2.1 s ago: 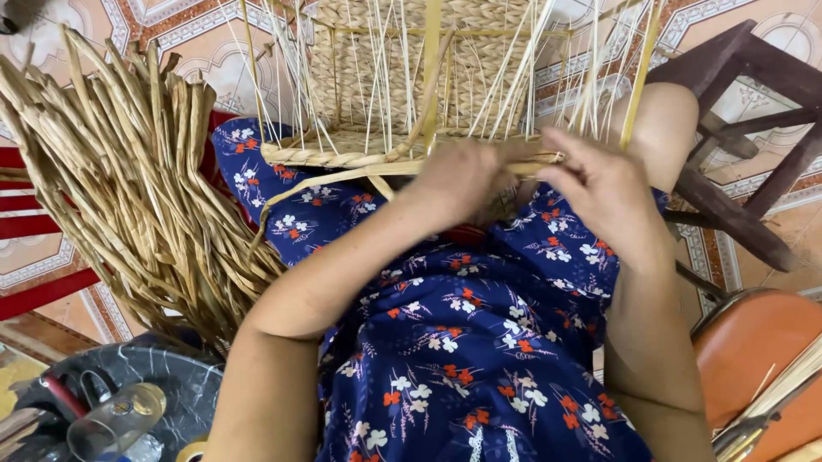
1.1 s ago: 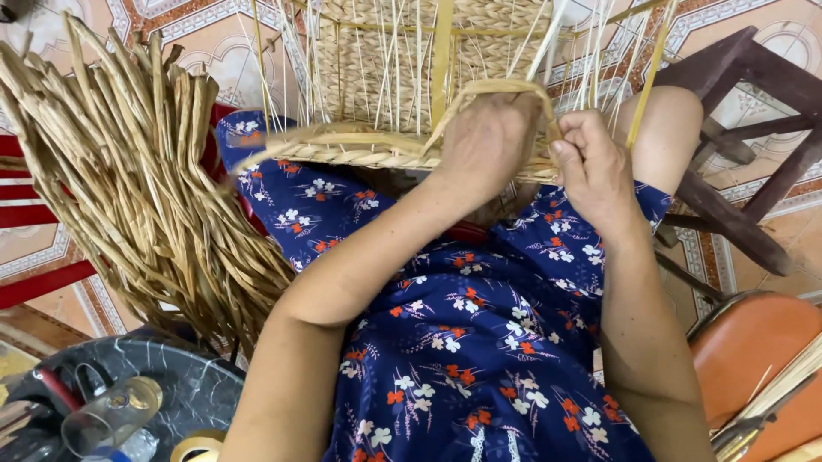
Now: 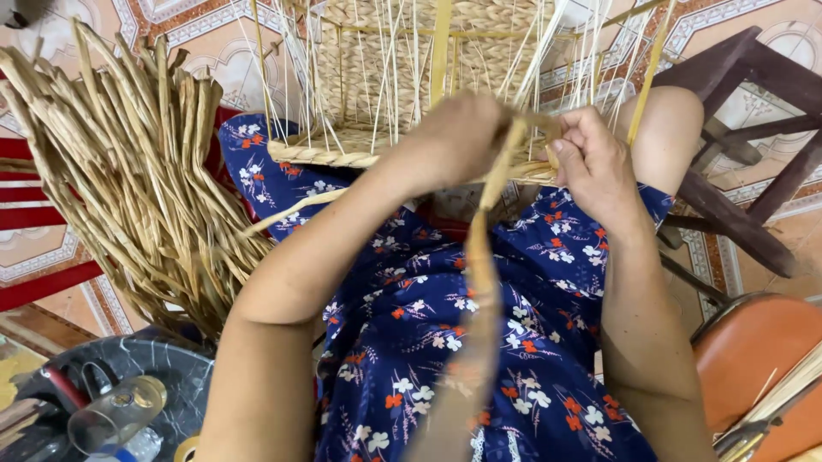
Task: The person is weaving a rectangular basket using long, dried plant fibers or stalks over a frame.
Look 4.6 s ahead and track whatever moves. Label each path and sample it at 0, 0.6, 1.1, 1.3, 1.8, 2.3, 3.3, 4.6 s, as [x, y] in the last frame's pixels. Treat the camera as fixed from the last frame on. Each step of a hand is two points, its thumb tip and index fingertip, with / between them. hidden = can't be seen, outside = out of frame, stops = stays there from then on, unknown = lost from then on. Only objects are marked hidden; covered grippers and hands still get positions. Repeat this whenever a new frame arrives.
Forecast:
tan dried weaving strand: [482, 257] [536, 123] [311, 215] [368, 173] [406, 49] [521, 229] [349, 181] [456, 195]
left hand: [513, 134]/[509, 134] [541, 160]/[551, 112] [519, 189]/[516, 158] [514, 165]/[512, 150] [514, 161]/[507, 150] [528, 117]/[537, 119] [462, 172]/[460, 153] [440, 170]/[418, 165]
right hand: [560, 141]/[560, 130] [544, 157]/[532, 135] [538, 146]/[543, 133] [573, 131]/[564, 128] [530, 145]/[531, 133] [539, 140]/[533, 132] [524, 167]/[523, 133] [496, 163]/[497, 144]

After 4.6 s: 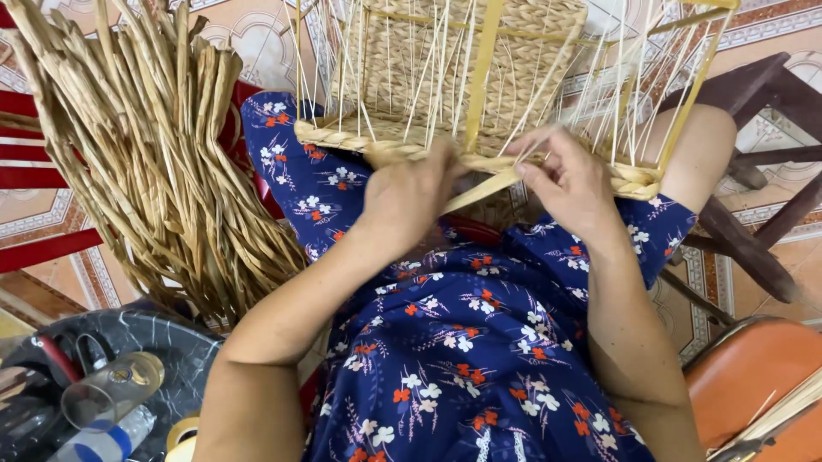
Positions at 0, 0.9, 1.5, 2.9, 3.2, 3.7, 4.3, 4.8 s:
tan dried weaving strand: [475, 194] [394, 59] [620, 71] [422, 62] [433, 43] [514, 33] [459, 107] [350, 152]
tan dried strand with thin brown tip: hidden [331, 185] [368, 205] [261, 142] [271, 149] [284, 140] [329, 188] [364, 177]
left hand: [462, 167]/[440, 160] [502, 147]/[485, 132] [501, 111]/[503, 129] [485, 170]/[486, 145] [483, 143]/[485, 88] [487, 105]/[478, 81] [433, 152]/[447, 149] [302, 141]/[271, 107]
right hand: [519, 166]/[522, 146] [513, 141]/[518, 135] [526, 133]/[523, 128] [499, 133]/[504, 120] [505, 126]/[520, 106] [494, 137]/[497, 146] [499, 129]/[492, 111] [706, 146]/[718, 127]

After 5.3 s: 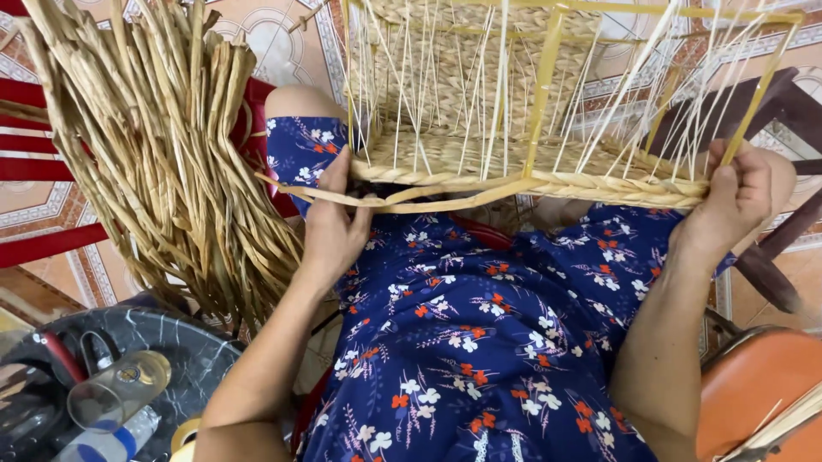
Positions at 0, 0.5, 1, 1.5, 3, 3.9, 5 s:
rectangular basket frame with woven rim: [542, 100] [532, 85] [532, 92] [527, 92] [521, 89] [516, 81] [510, 92]
tan dried weaving strand: [411, 194] [376, 187] [333, 145] [511, 69] [399, 116] [458, 41] [367, 174]
tan dried strand with thin brown tip: [417, 208] [417, 208] [380, 213] [343, 218] [310, 141] [344, 226] [375, 206]
left hand: [364, 195]/[338, 146] [503, 229]/[512, 163] [437, 166]/[458, 157] [515, 133]/[507, 134] [480, 160]/[459, 157] [433, 152]/[434, 121] [221, 143]/[201, 145]
right hand: [726, 166]/[729, 146] [725, 157]/[755, 121] [503, 175]/[503, 138] [523, 141]/[520, 128] [487, 141]/[487, 134] [477, 146]/[463, 131] [485, 140]/[483, 130]

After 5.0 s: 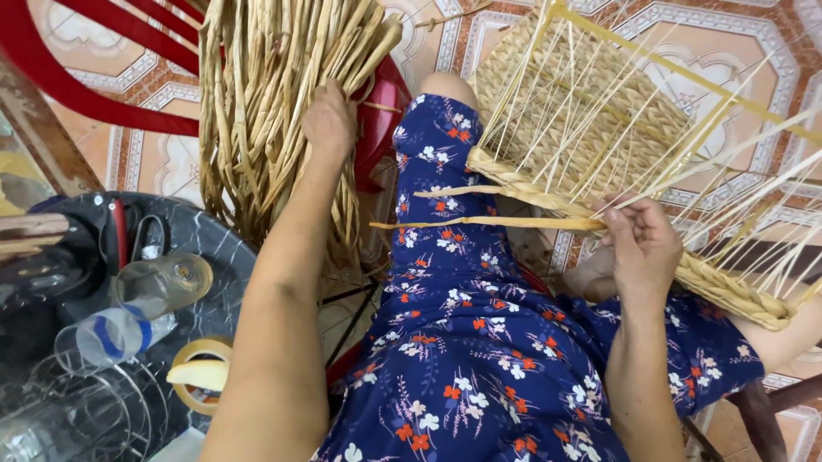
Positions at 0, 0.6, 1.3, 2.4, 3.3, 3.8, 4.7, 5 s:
rectangular basket frame with woven rim: [661, 180] [667, 171] [683, 159] [691, 170] [694, 182] [690, 183] [694, 180] [707, 181]
long pale dried stalk: hidden [335, 74] [567, 182] [552, 137] [479, 204] [462, 191] [442, 170] [397, 178]
tan dried weaving strand: [495, 191] [498, 191] hidden [520, 187] [470, 199] [452, 203] hidden hidden
tan dried strand with thin brown tip: [488, 222] [491, 220] [521, 217] [521, 217] [445, 224] [424, 223] [449, 213] [576, 203]
left hand: [351, 103]/[334, 96] [333, 28]/[344, 19] [538, 181]/[539, 155] [510, 132]/[527, 112] [606, 208]/[609, 199] [604, 225]/[605, 210] [575, 233]/[598, 209] [555, 195]/[574, 183]
right hand: [614, 209]/[616, 200] [614, 210]/[618, 200] [655, 226]/[674, 215] [672, 216]/[676, 215] [628, 218]/[648, 193] [627, 245]/[636, 245] [629, 208]/[639, 212] [602, 230]/[619, 201]

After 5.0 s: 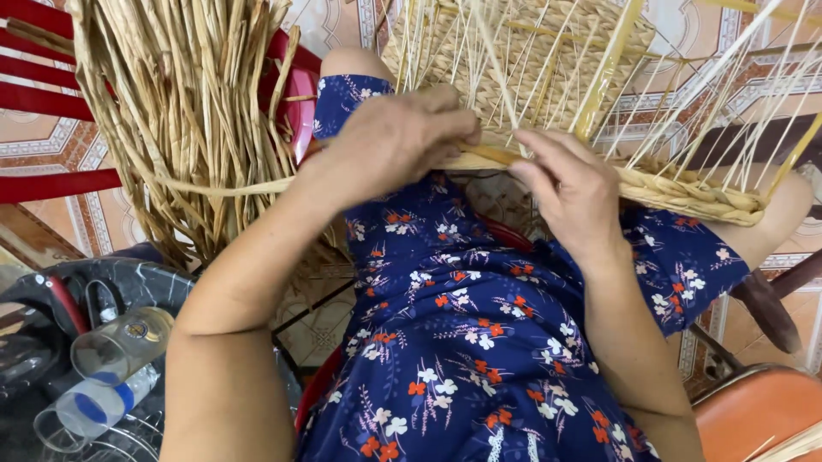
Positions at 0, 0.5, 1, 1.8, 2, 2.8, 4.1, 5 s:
long pale dried stalk: [289, 185] [261, 202] [319, 211] [296, 163] [277, 79] [503, 35] [268, 134] [277, 187]
tan dried strand with thin brown tip: [482, 153] [471, 95] [539, 48] [339, 123] [340, 123] [344, 124] [299, 94] hidden
left hand: [456, 151]/[467, 134] [485, 152]/[458, 120] [522, 114]/[509, 121] [446, 152]/[466, 134] [464, 133]/[447, 115] [489, 93]/[507, 120] [431, 121]/[419, 113] [470, 120]/[476, 86]
right hand: [515, 172]/[520, 138] [505, 144]/[506, 137] [528, 128]/[528, 119] [538, 113]/[530, 113] [475, 150]/[477, 134] [505, 121]/[495, 113] [452, 150]/[463, 107] [472, 120]/[467, 104]

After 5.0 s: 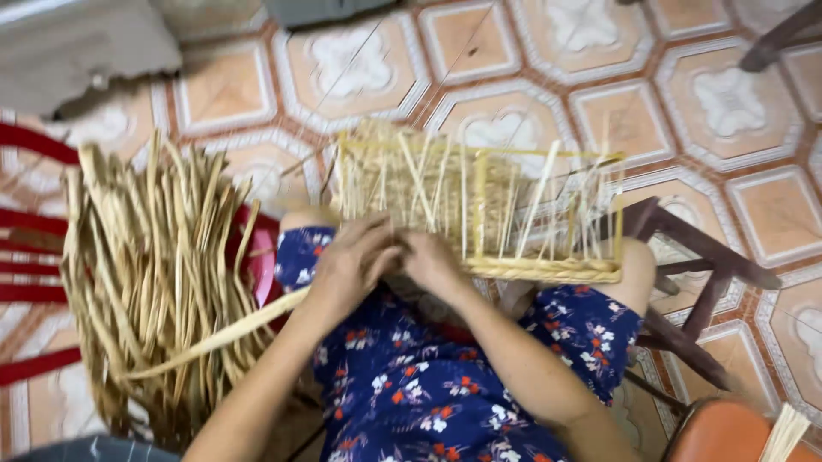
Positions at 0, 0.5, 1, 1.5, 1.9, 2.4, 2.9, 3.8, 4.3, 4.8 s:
long pale dried stalk: [238, 330] [252, 324] [285, 297] [290, 301] [292, 303] [287, 303] [293, 301] [297, 294] [280, 306] [249, 330]
tan dried strand with thin brown tip: hidden hidden [344, 248] [339, 250] [340, 252] [334, 249] [339, 249] [337, 247] [335, 251] [296, 258]
left hand: [395, 253]/[395, 230] [357, 257]/[353, 242] unknown

